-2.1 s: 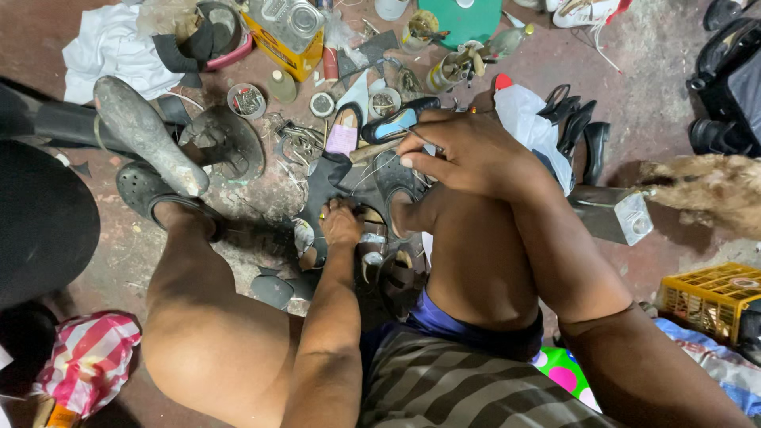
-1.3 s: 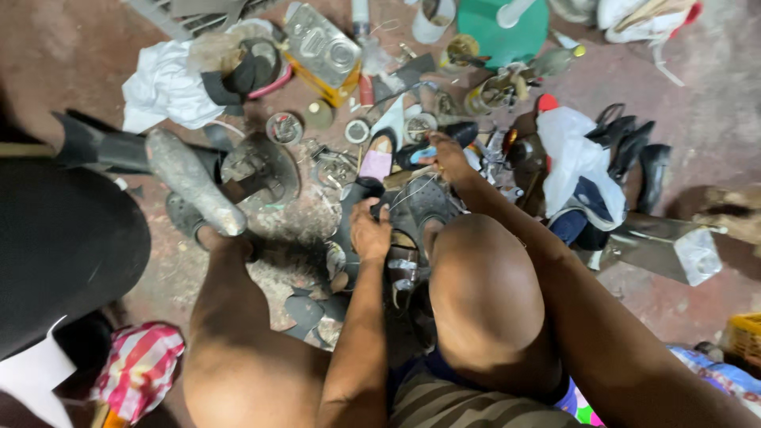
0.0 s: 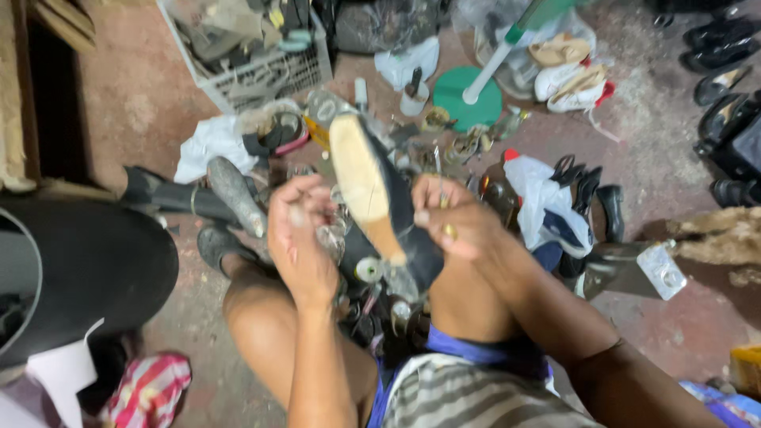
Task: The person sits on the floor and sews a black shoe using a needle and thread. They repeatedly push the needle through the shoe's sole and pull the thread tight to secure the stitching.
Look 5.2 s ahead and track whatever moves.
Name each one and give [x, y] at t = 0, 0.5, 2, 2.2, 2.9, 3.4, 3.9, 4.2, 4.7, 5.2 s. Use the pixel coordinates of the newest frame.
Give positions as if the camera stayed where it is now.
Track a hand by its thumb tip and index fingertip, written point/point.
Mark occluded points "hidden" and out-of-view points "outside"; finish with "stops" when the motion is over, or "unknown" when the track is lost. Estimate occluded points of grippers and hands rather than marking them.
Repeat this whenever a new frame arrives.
black shoe with tan sole: [386, 208] [384, 284] [397, 270] [399, 259] [396, 253] [381, 265] [380, 268] stops
wooden-handled sewing awl: [447, 220] [434, 277] hidden hidden [402, 199] [369, 218] [365, 222] [366, 222] hidden hidden
white sewing thread: [339, 196] [355, 281] [373, 281] [386, 274] [369, 267] [369, 275] [363, 280] [364, 277] [261, 291] [259, 262]
left hand: [305, 202]/[312, 184] [346, 278]/[350, 282] [404, 279]/[371, 283] [412, 270]/[382, 279] [351, 260]/[354, 262] [365, 270]/[359, 272] [358, 267]/[351, 265] [352, 266]/[346, 266] [169, 314]/[164, 313] [98, 350]/[96, 353]
right hand: [419, 216]/[424, 208] [410, 290]/[414, 281] [594, 142]/[591, 134] [535, 154]/[528, 147] [377, 221]/[363, 190] [348, 235]/[331, 210] [345, 239]/[325, 214] [345, 239]/[326, 216] [343, 246]/[334, 244] [345, 251]/[348, 247]

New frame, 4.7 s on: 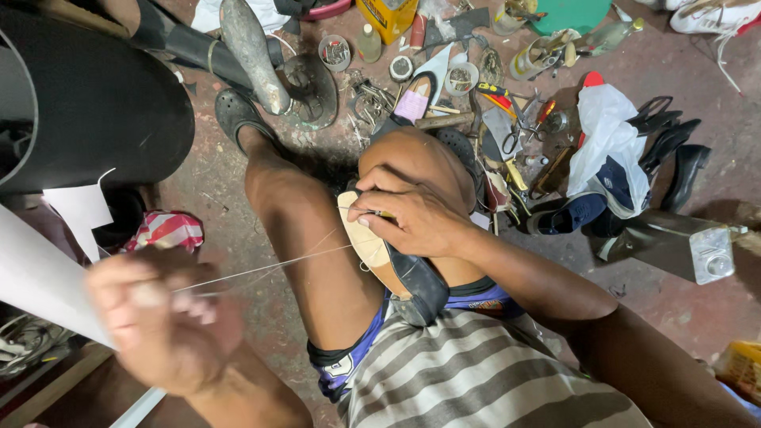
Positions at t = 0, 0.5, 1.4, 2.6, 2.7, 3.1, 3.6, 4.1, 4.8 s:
wooden-handled sewing awl: hidden hidden [393, 213] [619, 108] [581, 130] [413, 228] [393, 211] [401, 215] [439, 230]
white sewing thread: [268, 266] [270, 221] [314, 210] [407, 198] [412, 192] [352, 229] [362, 232] [353, 249] [387, 249]
left hand: [162, 280]/[156, 275] [83, 293]/[81, 294] [339, 251]/[336, 250] [367, 241]/[368, 246] [372, 235]/[372, 242] [356, 242]/[363, 239] [362, 241]/[362, 241] [334, 245]/[337, 245] [386, 259]/[365, 201]
right hand: [365, 223]/[355, 217] [365, 229]/[369, 222] [368, 221]/[364, 217] [605, 90]/[607, 87] [525, 142]/[524, 126] [385, 241]/[373, 219] [367, 219]/[366, 214] [378, 231]/[375, 213] [408, 250]/[413, 245]

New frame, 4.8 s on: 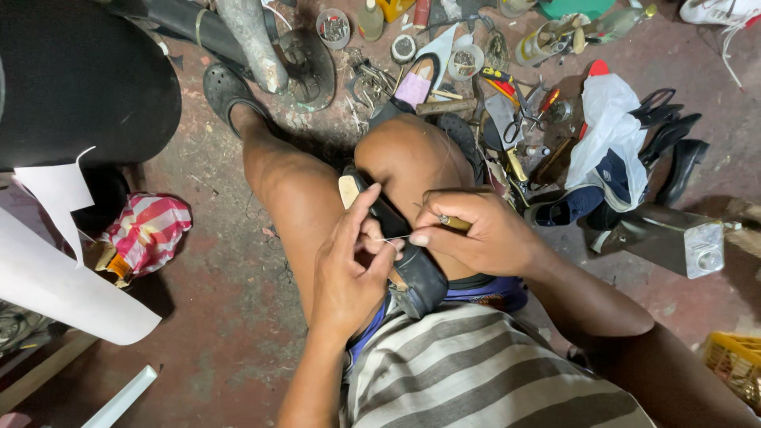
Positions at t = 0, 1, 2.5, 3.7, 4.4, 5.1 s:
black shoe with tan sole: [397, 244] [404, 241] [403, 250] [399, 270] [401, 278] [401, 278]
wooden-handled sewing awl: [449, 221] [497, 175] [440, 242] [444, 274] [443, 271] [451, 281]
white sewing thread: [395, 239] [450, 162] hidden [384, 261] [388, 284] [361, 284]
left hand: [392, 249]/[372, 189] [407, 235]/[344, 160] [446, 301]/[405, 274] [376, 263]/[372, 262] [342, 283]/[358, 294] [339, 281]/[301, 305]
right hand: [417, 240]/[421, 235] [510, 184]/[500, 158] [415, 307]/[408, 222] [432, 347]/[420, 269] [429, 313]/[411, 262] [431, 315]/[414, 270]

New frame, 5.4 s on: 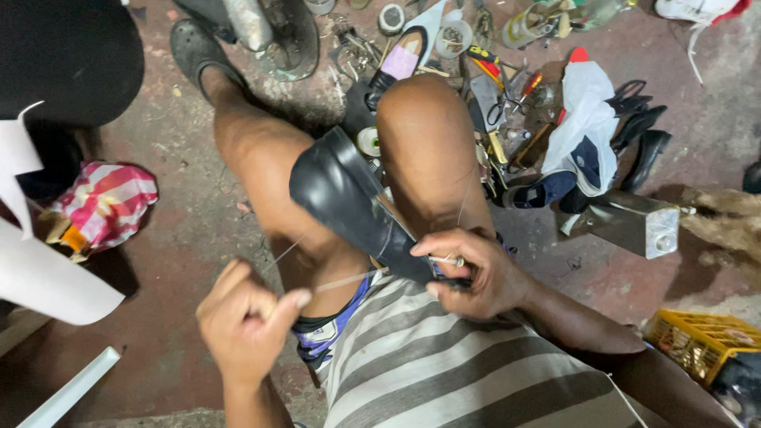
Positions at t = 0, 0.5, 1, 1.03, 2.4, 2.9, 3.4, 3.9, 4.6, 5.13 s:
black shoe with tan sole: [363, 214] [381, 222] [378, 222] [379, 222] [370, 222] [369, 229] [373, 224] [352, 211] [334, 204] [336, 208]
wooden-handled sewing awl: [449, 260] [449, 253] [450, 250] [451, 249] [492, 223] [444, 213] [440, 209] [495, 181] [388, 267] [386, 266]
white sewing thread: [339, 282] [359, 266] [299, 228] [300, 228] [438, 244] [420, 254] [422, 249] [427, 216] [292, 233] [292, 233]
left hand: [307, 289]/[269, 317] [320, 273]/[294, 291] [383, 253]/[386, 230] [386, 254]/[387, 234] [377, 260]/[380, 255] [393, 259]/[385, 267] [392, 258]/[358, 271] [368, 244]/[368, 238] [332, 254]/[338, 225] [346, 254]/[345, 233]
right hand: [437, 292]/[420, 251] [428, 282]/[416, 248] [427, 280]/[415, 244] [428, 280]/[415, 244] [461, 231]/[476, 235] [431, 211]/[439, 228] [417, 221]/[433, 236] [491, 161]/[465, 170] [423, 273]/[380, 257] [431, 269]/[386, 257]

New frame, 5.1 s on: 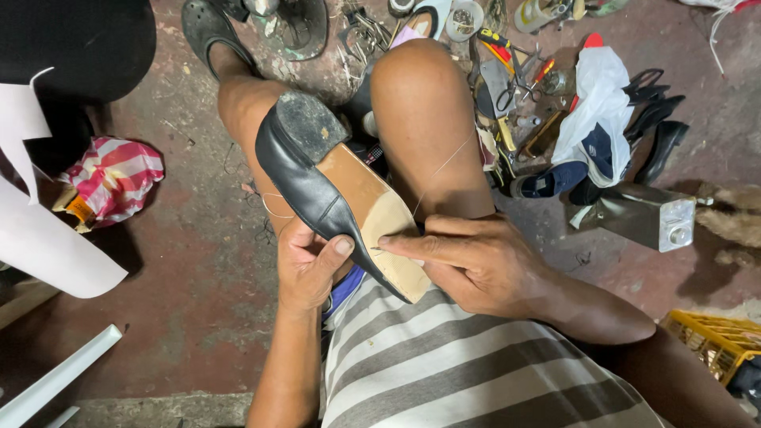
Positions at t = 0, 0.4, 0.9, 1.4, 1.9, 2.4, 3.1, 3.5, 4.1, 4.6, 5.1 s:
black shoe with tan sole: [339, 194] [358, 208] [370, 209] [375, 209] [379, 205] [379, 206] [384, 208] [380, 198] [391, 219] [377, 214] [367, 219]
wooden-handled sewing awl: [386, 250] [410, 242] [427, 243] [425, 230] [432, 231] hidden hidden [454, 205] stops
metal cobbler's last on round base: [276, 14] [276, 14] [276, 14] [276, 14] [276, 14] [276, 14] [276, 14] [276, 14] outside outside outside
left hand: [347, 239]/[346, 219] [378, 245]/[373, 235] [400, 259]/[394, 230] [410, 250]/[398, 224] [407, 250]/[401, 235] [413, 244]/[406, 229] [414, 246]/[402, 230] [409, 228]/[403, 222] [414, 240]/[398, 236] [404, 238]/[397, 219] [387, 250]/[390, 235]
right hand: [431, 254]/[388, 240] [438, 249]/[410, 233] [452, 241]/[425, 240] [453, 250]/[422, 230] [465, 250]/[428, 231] [455, 247]/[428, 227] [440, 243]/[438, 235] outside outside outside outside

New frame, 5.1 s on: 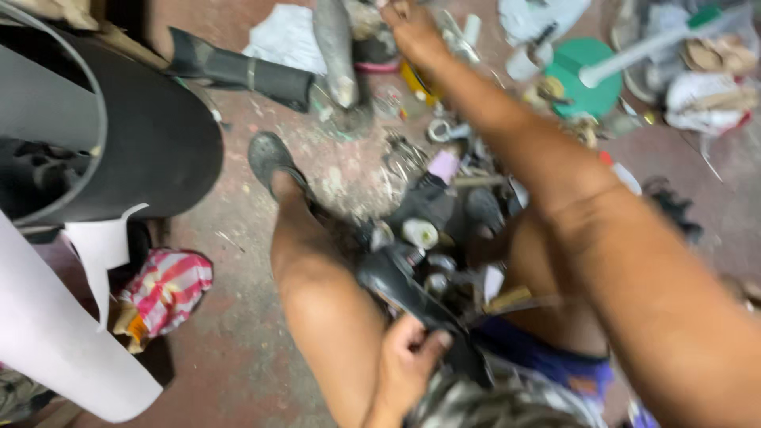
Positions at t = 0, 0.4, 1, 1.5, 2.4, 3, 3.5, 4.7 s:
black shoe with tan sole: [422, 309] [412, 294] [448, 281] [445, 284] [446, 287] [441, 291] [426, 295] [442, 296]
wooden-handled sewing awl: [503, 302] [505, 328] [502, 289] [502, 287] [507, 290] [476, 311] [464, 318] [522, 274]
white sewing thread: [361, 321] [361, 321] [361, 321] [352, 313] [415, 286] [425, 320] [461, 274] [484, 303]
left hand: [443, 340]/[445, 325] [441, 336]/[440, 325] [313, 311]/[310, 306] [441, 305]/[438, 295] [420, 313]/[433, 295] [411, 316]/[416, 313] [436, 325]/[425, 331] [461, 328]/[441, 313]
right hand: [377, 1]/[381, 4] [490, 321]/[473, 303] [508, 296]/[495, 293] [499, 301]/[487, 295] [503, 303]/[490, 296] [503, 317]/[488, 311] [495, 327]/[479, 318] [522, 305]/[549, 294]

